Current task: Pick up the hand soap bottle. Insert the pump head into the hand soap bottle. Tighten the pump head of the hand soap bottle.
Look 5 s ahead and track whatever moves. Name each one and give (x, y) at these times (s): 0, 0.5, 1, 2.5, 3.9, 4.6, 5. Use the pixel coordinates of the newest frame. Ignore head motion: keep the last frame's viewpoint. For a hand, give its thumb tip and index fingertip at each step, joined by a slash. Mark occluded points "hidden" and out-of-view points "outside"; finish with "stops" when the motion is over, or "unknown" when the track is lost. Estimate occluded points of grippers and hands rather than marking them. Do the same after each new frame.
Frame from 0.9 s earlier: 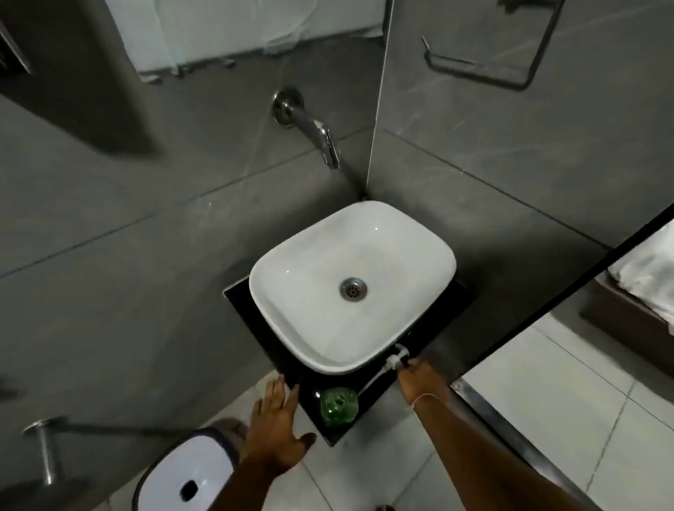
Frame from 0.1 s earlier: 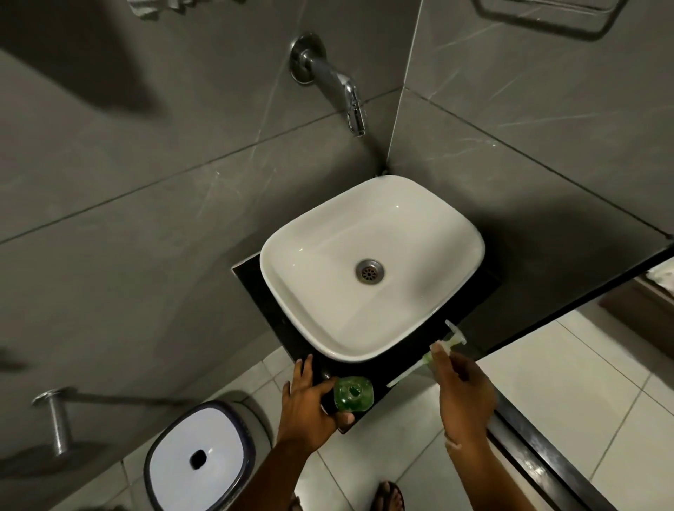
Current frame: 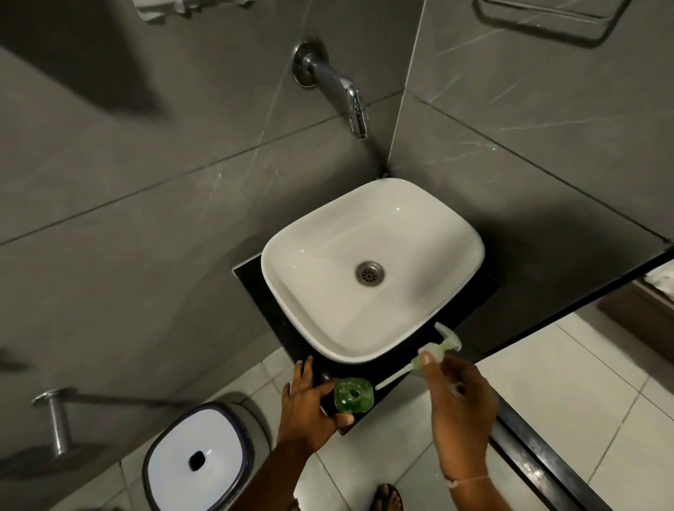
white soap pump head with tube: (431, 353) (374, 375) (357, 386) (359, 394) stops
right hand: (426, 357)/(431, 364) (364, 387)/(378, 378) (352, 397)/(363, 387) (333, 396)/(358, 392) (340, 401)/(353, 379) stops

